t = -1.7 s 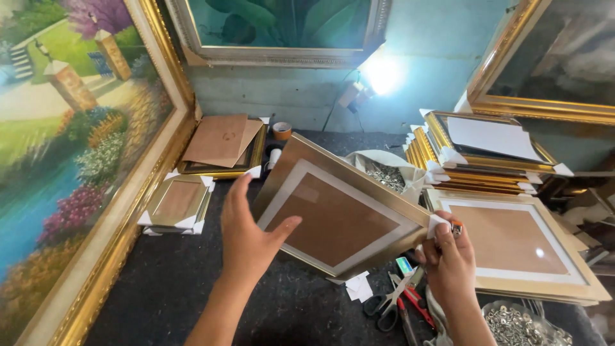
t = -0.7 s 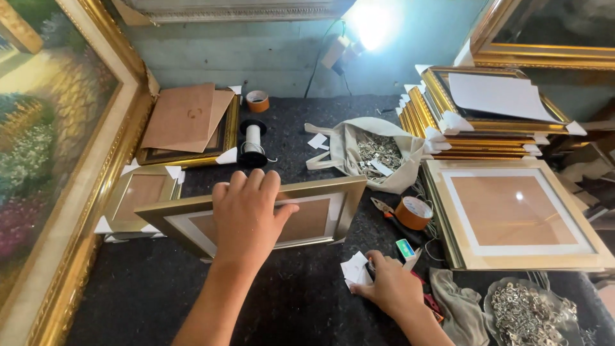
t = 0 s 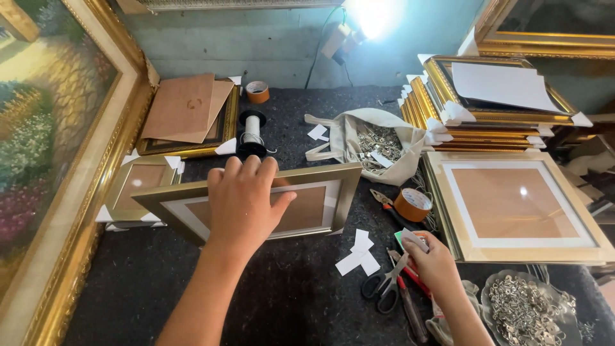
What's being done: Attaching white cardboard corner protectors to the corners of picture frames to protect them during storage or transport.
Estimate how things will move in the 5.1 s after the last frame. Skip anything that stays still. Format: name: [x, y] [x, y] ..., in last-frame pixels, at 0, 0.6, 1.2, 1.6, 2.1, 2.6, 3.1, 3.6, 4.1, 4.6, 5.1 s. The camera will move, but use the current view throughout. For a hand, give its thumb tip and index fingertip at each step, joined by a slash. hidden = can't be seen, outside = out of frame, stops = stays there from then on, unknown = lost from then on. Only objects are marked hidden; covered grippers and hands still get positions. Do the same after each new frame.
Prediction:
gold picture frame with white mat: [259, 207] [255, 209] [254, 213] [249, 216] [249, 217] [248, 213] [248, 212] [248, 214] [244, 219] [232, 228] [232, 263]
orange and silver stapler: [415, 252] [424, 242] [406, 228] [400, 196] [388, 196] [392, 216] [349, 241] [370, 219] [380, 222] [392, 245] [388, 251]
white cardboard strip: [414, 240] [413, 219] [392, 202] [362, 186] [349, 188] [350, 186] [349, 180] [347, 184] [346, 193] [348, 213] [356, 273]
left hand: [294, 193]/[269, 177] [352, 185]/[338, 169] [345, 176]/[348, 174] [343, 171]/[343, 174] [344, 199]/[346, 177] [346, 187]/[340, 176] [347, 182]/[339, 171] [347, 185]/[341, 177] [347, 196]/[339, 188] [358, 219]/[357, 209] [360, 278]/[353, 265]
right hand: [406, 242]/[403, 242] [403, 225]/[412, 223] [387, 209]/[383, 195] [359, 197]/[379, 167] [348, 197]/[367, 174] [370, 200]/[376, 204] [338, 233]/[356, 193] [357, 203]/[360, 179] [355, 204]/[360, 186] [369, 228]/[381, 209] [382, 248]/[379, 267]

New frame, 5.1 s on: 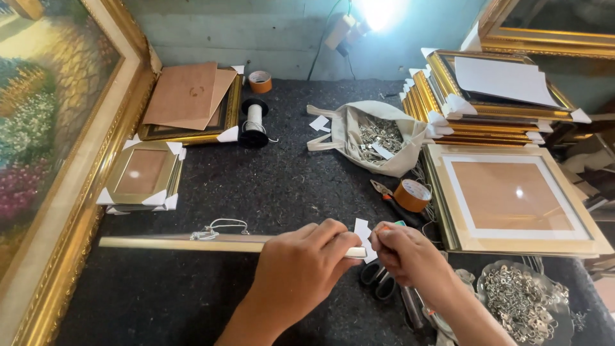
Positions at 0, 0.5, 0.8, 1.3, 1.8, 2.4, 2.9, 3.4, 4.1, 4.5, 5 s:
gold picture frame with white mat: [234, 241] [241, 263] [243, 267] [243, 270] [244, 267] [241, 216] [245, 204] [254, 203] [261, 218] stops
orange and silver stapler: [386, 235] [375, 270] [369, 278] [371, 289] [369, 287] [385, 243] [387, 189] [387, 180] [385, 196] [372, 220] [369, 206]
white cardboard strip: [356, 253] [357, 295] [357, 302] [356, 305] [355, 301] [354, 213] [352, 193] [351, 197] [348, 200] [349, 199] [351, 195]
left hand: [359, 258]/[353, 246] [351, 289]/[351, 279] [349, 298]/[350, 288] [346, 304]/[349, 290] [347, 297]/[346, 287] [358, 220]/[336, 219] [349, 192]/[339, 191] [350, 195]/[345, 193] [345, 197]/[341, 190] [348, 194]/[340, 184] [348, 205]/[336, 186]
right hand: [381, 234]/[378, 251] [371, 294]/[359, 245] [368, 302]/[356, 253] [370, 298]/[357, 267] [365, 294]/[354, 274] [391, 191]/[383, 214] [362, 192]/[357, 184] [354, 190]/[360, 191] [356, 195]/[355, 204] [353, 205]/[349, 187] [350, 202]/[347, 187]

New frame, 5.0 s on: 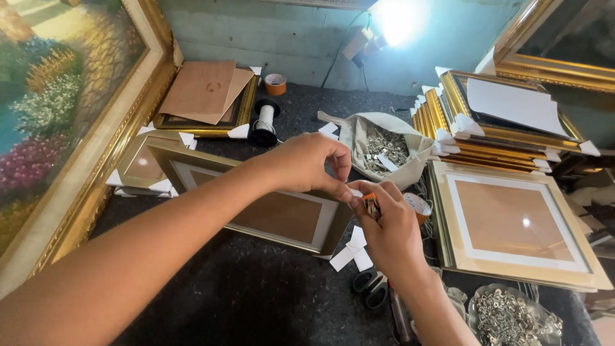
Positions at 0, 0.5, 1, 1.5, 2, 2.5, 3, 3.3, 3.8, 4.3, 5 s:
gold picture frame with white mat: [264, 204] [247, 206] [233, 237] [229, 240] [232, 238] [230, 236] [267, 200] [304, 193] [317, 170] [316, 183] [283, 168]
orange and silver stapler: [371, 206] [379, 246] [369, 244] [336, 268] [337, 272] [352, 265] [400, 208] [442, 211] [453, 250] [404, 245] [390, 244]
white cardboard strip: [355, 193] [344, 217] [336, 275] [332, 284] [333, 282] [335, 273] [375, 197] [424, 201] [442, 212] [369, 231] [345, 214]
left hand: [351, 202]/[341, 183] [339, 214]/[340, 208] [327, 281]/[326, 271] [324, 290]/[321, 275] [326, 283]/[323, 275] [317, 272]/[325, 267] [202, 184]/[145, 157] [249, 154]/[242, 145] [332, 132]/[288, 124] [370, 173]/[351, 151] [326, 165]/[316, 137]
right hand: [353, 200]/[352, 187] [360, 237]/[358, 204] [371, 242]/[371, 263] [332, 285]/[321, 254] [334, 291]/[323, 259] [331, 278]/[334, 253] [381, 202]/[379, 194] [429, 205]/[426, 194] [460, 233]/[449, 220] [392, 242]/[390, 237] [370, 249]/[379, 245]

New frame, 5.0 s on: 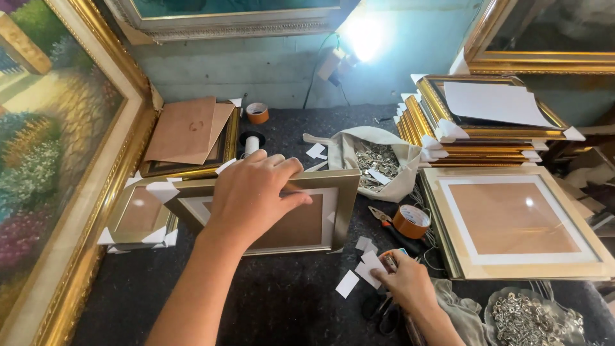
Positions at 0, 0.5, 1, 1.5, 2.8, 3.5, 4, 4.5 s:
gold picture frame with white mat: [267, 211] [268, 208] [264, 212] [263, 210] [260, 209] [249, 242] [265, 298] [259, 314]
orange and silver stapler: [391, 263] [424, 267] [388, 205] [381, 193] [381, 198] [404, 254] [396, 283] [384, 317]
white cardboard strip: [373, 262] [402, 236] [353, 186] [349, 174] [344, 172] [360, 233] [374, 329] outside
left hand: [311, 201]/[296, 174] [329, 193]/[296, 174] [346, 215]/[339, 175] [342, 187]/[341, 167] [352, 179]/[341, 164] [365, 242]/[361, 226] [363, 311]/[365, 306] [365, 336]/[361, 326]
right hand: [372, 272]/[381, 265] [409, 238]/[403, 236] [365, 186]/[368, 191] [359, 180]/[366, 187] [357, 184]/[359, 171] [396, 215]/[374, 217] [396, 302]/[378, 268] [381, 338]/[365, 293]

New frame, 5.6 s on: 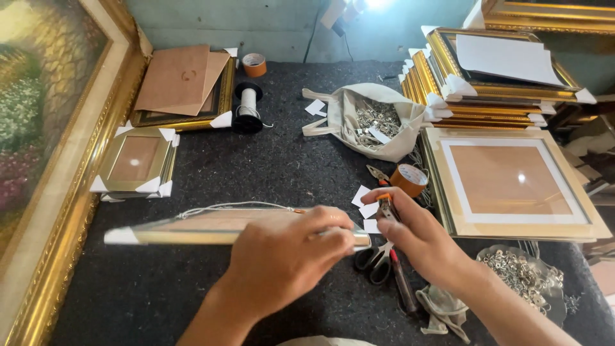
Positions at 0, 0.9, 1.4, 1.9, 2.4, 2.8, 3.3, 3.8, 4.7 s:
gold picture frame with white mat: [235, 229] [257, 171] [256, 173] [265, 180] [264, 183] [255, 197] [228, 241] [224, 316] [217, 319]
orange and silver stapler: [388, 211] [396, 148] [389, 153] [389, 160] [378, 166] [379, 176] [394, 256] [357, 328] outside
white cardboard strip: [360, 240] [354, 147] [354, 148] [355, 151] [359, 150] [361, 168] [344, 257] outside outside
left hand: [353, 245]/[343, 241] [353, 140]/[343, 143] [351, 142]/[343, 141] [351, 141]/[347, 134] [351, 149]/[342, 132] [356, 172]/[351, 160] [346, 266]/[338, 247] outside outside
right hand: [382, 221]/[364, 205] [369, 144]/[365, 138] [355, 141]/[359, 146] [363, 137]/[365, 143] [353, 153]/[355, 133] [351, 171]/[357, 159] [380, 214]/[360, 203] outside/[335, 301] outside/[326, 328]

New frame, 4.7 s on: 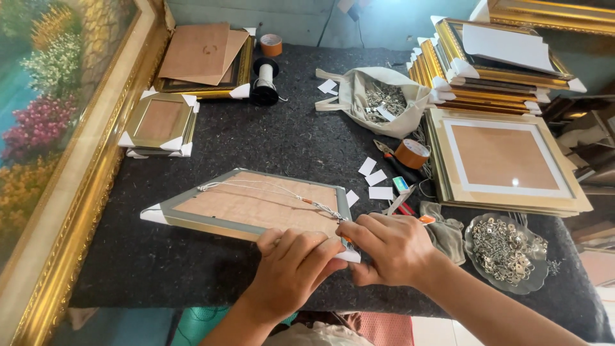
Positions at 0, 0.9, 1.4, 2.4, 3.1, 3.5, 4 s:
gold picture frame with white mat: [258, 207] [275, 146] [286, 128] [217, 203] [160, 273] [140, 244] [133, 232]
orange and silver stapler: [351, 240] [389, 163] [365, 142] [297, 226] [252, 265] [231, 246] [221, 236]
white cardboard strip: hidden hidden hidden hidden outside [189, 314] [186, 298]
white cardboard strip: [350, 255] [367, 157] [374, 105] [293, 138] [223, 197] [202, 180] [189, 169]
left hand: [345, 264]/[338, 250] [293, 173]/[297, 162] [236, 211]/[235, 204] [164, 262]/[199, 255] outside/[155, 328] [90, 312]/[113, 304] [86, 298]/[108, 296]
right hand: [351, 264]/[343, 228] [369, 161]/[364, 151] [350, 140]/[352, 145] [279, 201]/[293, 211] [229, 252]/[227, 254] [205, 223]/[207, 224] [192, 217]/[194, 220]

